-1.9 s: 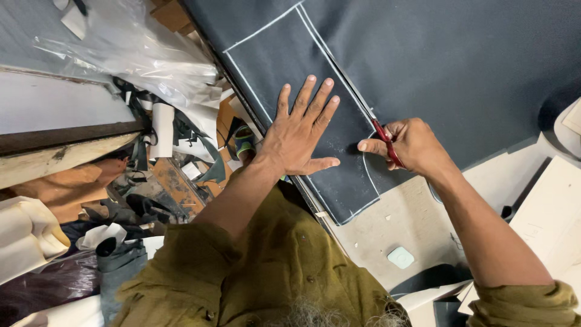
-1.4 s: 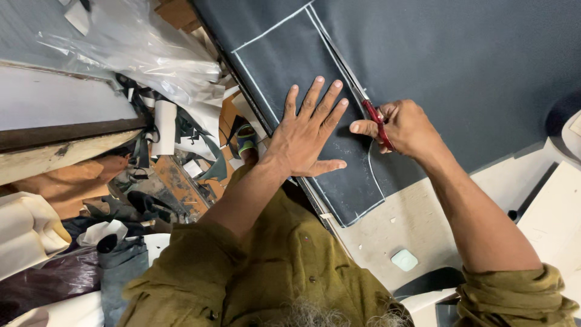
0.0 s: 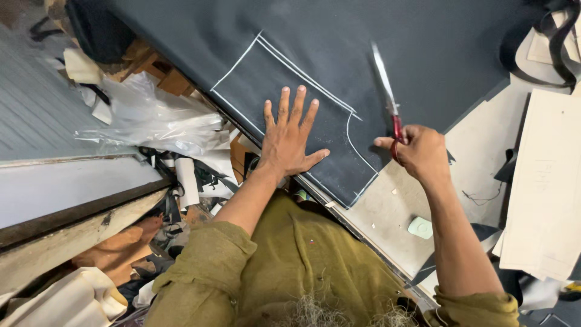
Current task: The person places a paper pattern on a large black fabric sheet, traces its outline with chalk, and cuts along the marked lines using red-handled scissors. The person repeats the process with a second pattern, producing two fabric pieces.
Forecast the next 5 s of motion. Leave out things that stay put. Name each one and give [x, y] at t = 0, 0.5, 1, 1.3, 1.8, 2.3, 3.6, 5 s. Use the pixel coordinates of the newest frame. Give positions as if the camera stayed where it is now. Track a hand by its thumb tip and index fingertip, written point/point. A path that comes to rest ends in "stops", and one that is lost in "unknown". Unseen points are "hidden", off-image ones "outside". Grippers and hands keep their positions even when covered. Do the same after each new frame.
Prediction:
red-handled scissors: [393, 109] [424, 154] [424, 154] [424, 154] [425, 145] [413, 171] [174, 147] [180, 121]
left hand: [326, 151]/[313, 98] [313, 142]/[313, 103] [251, 106]/[291, 120] [235, 89]/[292, 114] [235, 94]/[299, 121] [233, 101]/[298, 126] [234, 114]/[300, 124] [274, 91]/[302, 122]
right hand: [376, 141]/[400, 143] [308, 160]/[320, 133] [312, 182]/[332, 157] [362, 166]/[369, 152] [407, 174]/[420, 175] [399, 184]/[404, 193] [174, 162]/[178, 175] [187, 128]/[180, 149]

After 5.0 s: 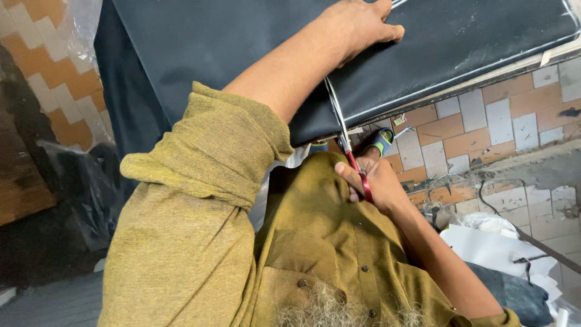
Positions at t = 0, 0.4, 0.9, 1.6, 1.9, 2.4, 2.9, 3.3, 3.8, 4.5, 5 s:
red-handled scissors: [346, 145] [340, 131] [337, 127] outside outside outside stops
chalk-outlined black fabric piece: [449, 41] [449, 41] [449, 41] [449, 41] [449, 41] [426, 64] [421, 72] [434, 72] [439, 73] [492, 6] outside
left hand: [343, 57]/[395, 36] [338, 56]/[392, 34] [354, 45]/[396, 32] [371, 65]/[421, 21] [426, 78]/[432, 39] [401, 84]/[394, 58] [408, 86]/[395, 60] [381, 66]/[373, 54] [369, 60]/[374, 37] [391, 47]/[382, 31] [345, 4]/[312, 4]
right hand: [338, 164]/[353, 183] [330, 152]/[343, 169] [324, 137]/[341, 157] [513, 155]/[514, 164] outside [548, 57]/[535, 71] [524, 68]/[527, 76] [538, 71]/[542, 70] [546, 75]/[555, 69] outside outside

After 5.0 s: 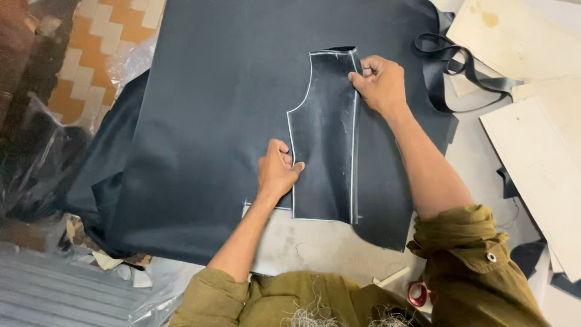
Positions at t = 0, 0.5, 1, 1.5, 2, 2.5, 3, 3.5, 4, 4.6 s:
red-handled scissors: [418, 291] [418, 291] [418, 291] [418, 291] [450, 278] [444, 277] [396, 299] [357, 276] [357, 272] [360, 268]
chalk-outlined black fabric piece: [325, 136] [327, 140] [326, 142] [328, 148] [335, 126] stops
left hand: [303, 166]/[285, 153] [305, 168]/[283, 155] [307, 167]/[299, 137] [337, 164]/[329, 132] [357, 185]/[359, 132] [356, 182]/[357, 128] [359, 182]/[360, 129] [360, 182]/[363, 128] stops
right hand: [352, 78]/[363, 72] [330, 161]/[332, 131] [328, 163]/[330, 134] [336, 176]/[338, 146] [423, 277]/[443, 271] [416, 292]/[437, 295] [386, 307]/[383, 319] [342, 281]/[352, 300] [345, 276]/[348, 294] [347, 272]/[352, 294]

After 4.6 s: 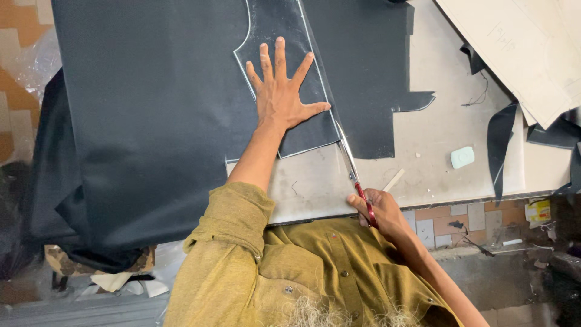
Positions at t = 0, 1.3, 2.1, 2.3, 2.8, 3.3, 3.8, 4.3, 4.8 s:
red-handled scissors: [356, 180] [345, 138] [338, 116] [329, 96] [327, 94] [324, 91] [320, 72] [314, 51] [311, 40]
left hand: [329, 108]/[310, 53] [319, 86]/[312, 52] [313, 83]/[303, 47] [312, 84]/[301, 46] [309, 81]/[295, 45] [276, 65]/outside [270, 66]/outside [274, 69]/outside [273, 68]/outside
right hand: [349, 196]/[360, 212] [333, 153]/[349, 171] [321, 128]/[341, 149] [316, 111]/[339, 136] [311, 104]/[332, 126] [307, 99]/[328, 119] [301, 84]/[322, 104] [296, 62]/[318, 86] [290, 52]/[314, 76]

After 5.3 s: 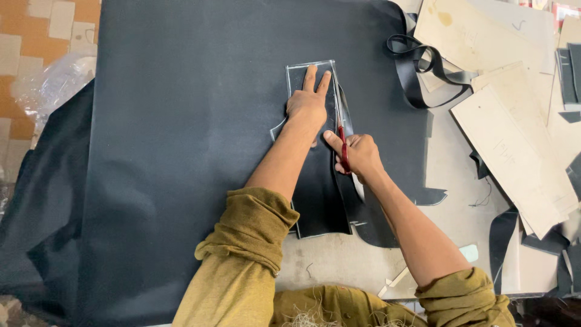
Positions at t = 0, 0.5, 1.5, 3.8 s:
red-handled scissors: [340, 124] [341, 113] [346, 120] [383, 150]
narrow black fabric strip: hidden [352, 162] [383, 122] [383, 122]
left hand: [307, 141]/[323, 68] [311, 139]/[324, 68] [310, 139]/[327, 64] [339, 283]/[336, 274]
right hand: [326, 131]/[343, 157] [330, 118]/[343, 145] [337, 133]/[356, 158] unknown

